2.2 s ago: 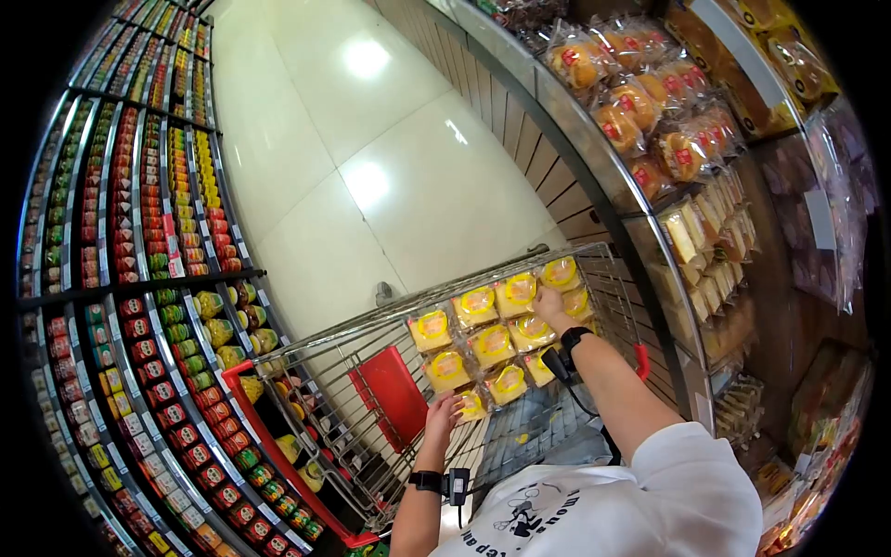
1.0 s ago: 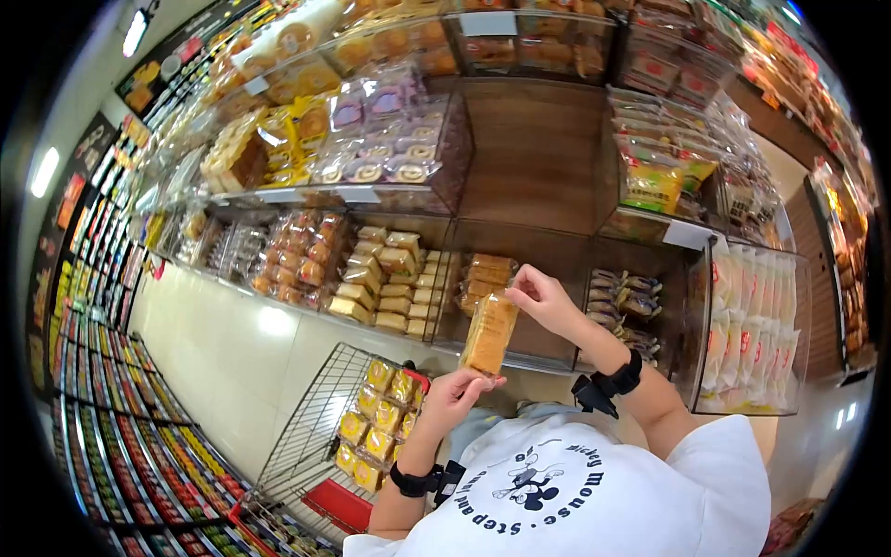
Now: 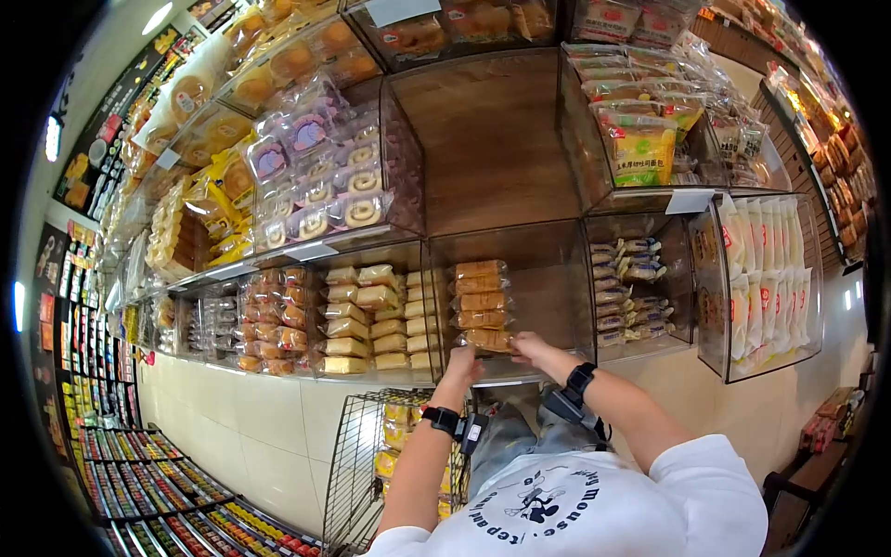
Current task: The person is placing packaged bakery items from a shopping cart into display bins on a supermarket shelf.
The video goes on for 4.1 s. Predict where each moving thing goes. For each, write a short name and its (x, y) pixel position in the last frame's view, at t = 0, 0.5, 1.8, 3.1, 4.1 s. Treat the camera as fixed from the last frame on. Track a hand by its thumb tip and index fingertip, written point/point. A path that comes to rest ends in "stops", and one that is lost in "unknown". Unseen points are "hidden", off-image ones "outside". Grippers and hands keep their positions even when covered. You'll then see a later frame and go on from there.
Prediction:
wrapped toast slice with yellow label: hidden hidden hidden (428, 442) outside
left hand: (473, 342)/(476, 346) (480, 329)/(487, 329) (399, 517)/(405, 508) (434, 511)/(437, 507) outside
right hand: (509, 339)/(511, 343) (506, 327)/(506, 330) (511, 336)/(515, 337) (432, 438)/(440, 428) outside/(384, 556)

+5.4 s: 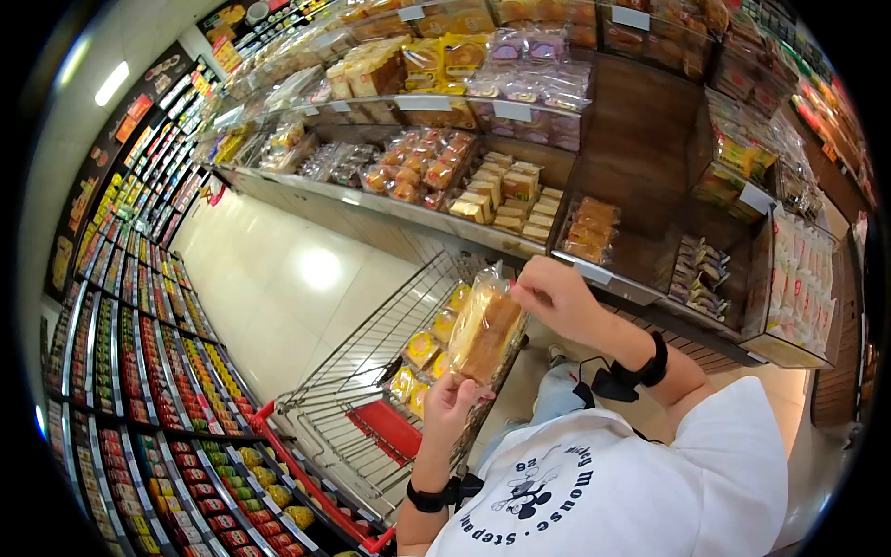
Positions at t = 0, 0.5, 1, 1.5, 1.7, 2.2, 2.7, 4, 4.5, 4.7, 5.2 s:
wrapped toast slice with yellow label: (483, 331) (600, 218) (591, 252) (594, 253) (591, 255) (582, 264) (580, 263) hidden hidden hidden hidden
wrapped toast slice with yellow label: (421, 399) (421, 399) (421, 399) (421, 399) (421, 399) (421, 399) (421, 399) (421, 399) (418, 399) (411, 398) (370, 384)
left hand: (467, 380)/(472, 386) (572, 215)/(570, 221) (579, 237)/(574, 238) (610, 254)/(607, 240) (606, 255)/(600, 245) (579, 251)/(576, 248) (583, 249)/(575, 239) (419, 424)/(420, 425) (421, 426)/(423, 427) (417, 422)/(419, 422) (360, 405)/(371, 408)
right hand: (516, 296)/(526, 294) (634, 213)/(632, 214) (612, 243)/(613, 247) (595, 258)/(596, 261) (602, 248)/(603, 250) (595, 246)/(591, 252) (582, 265)/(588, 257) (440, 375)/(444, 375) (422, 391)/(428, 380) (417, 391)/(420, 387) (392, 364)/(387, 359)

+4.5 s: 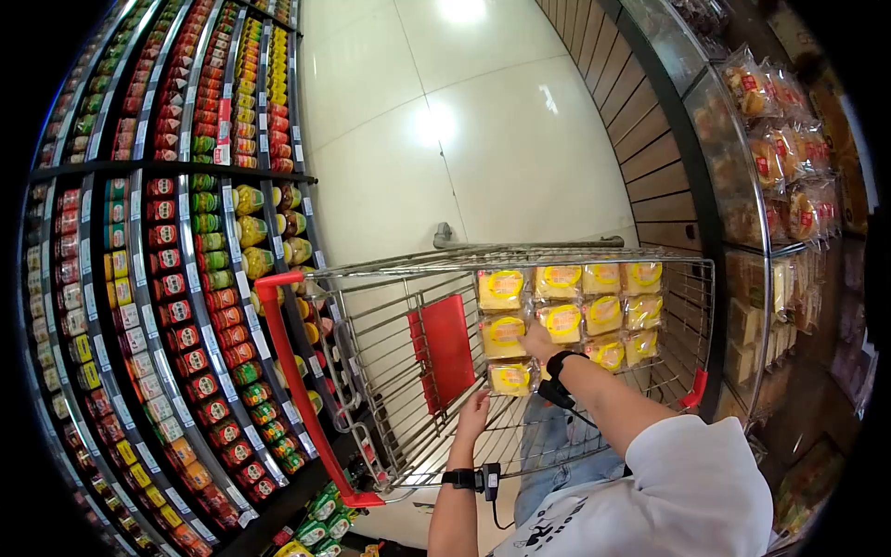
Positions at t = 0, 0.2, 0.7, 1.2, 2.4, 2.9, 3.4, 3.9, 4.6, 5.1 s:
wrapped toast slice with yellow label: (503, 336) (501, 340) (513, 478) outside (780, 465) (769, 422) (773, 419) (768, 418) stops
left hand: (487, 397)/(487, 391) (488, 391)/(488, 385) (473, 472)/(481, 472) outside (784, 444)/(778, 441) (775, 403)/(769, 405) (784, 418)/(788, 411) (762, 460)/(768, 453) (502, 471)/(504, 461) (517, 444)/(515, 435)
right hand: (517, 337)/(532, 323) (515, 342)/(522, 338) (564, 468)/(566, 461) outside (775, 482)/(774, 482) (772, 429)/(763, 439) (780, 426)/(761, 423) (774, 427)/(759, 420) (707, 467)/(710, 460) (623, 401)/(627, 388)

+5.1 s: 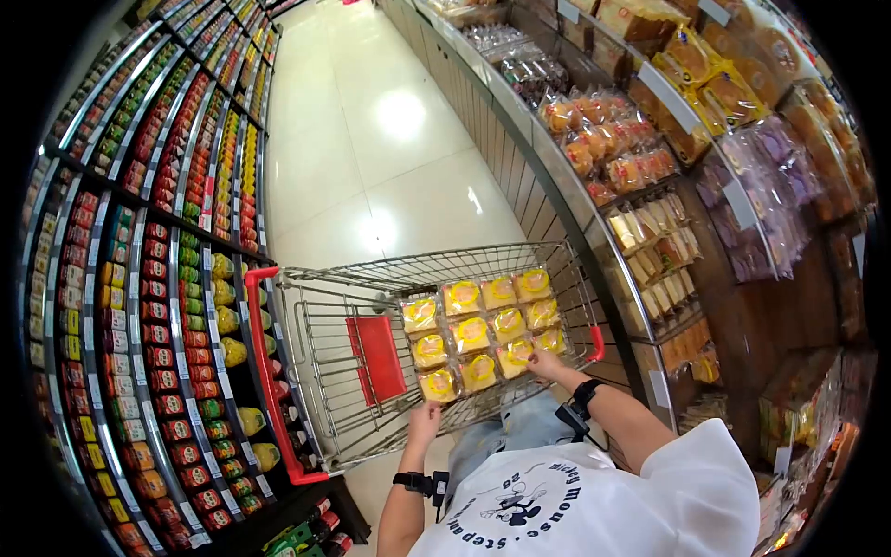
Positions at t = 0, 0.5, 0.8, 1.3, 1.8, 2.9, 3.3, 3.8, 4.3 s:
wrapped toast slice with yellow label: (515, 356) (515, 356) (513, 362) (496, 350) (464, 381) (606, 476) (681, 431) (719, 378) (690, 373)
left hand: (438, 409)/(437, 404) (467, 366)/(467, 365) (476, 371)/(476, 371) (464, 358)/(465, 360) (439, 399)/(445, 413) (565, 502)/(566, 495) (655, 437)/(653, 436) (719, 370)/(710, 371) (711, 362)/(701, 362)
right hand: (528, 366)/(530, 358) (534, 341)/(536, 343) (525, 337)/(530, 340) (510, 342)/(512, 340) (503, 390)/(503, 384) (660, 501)/(651, 501) (714, 463)/(713, 464) (741, 399)/(737, 402) (696, 386)/(689, 389)

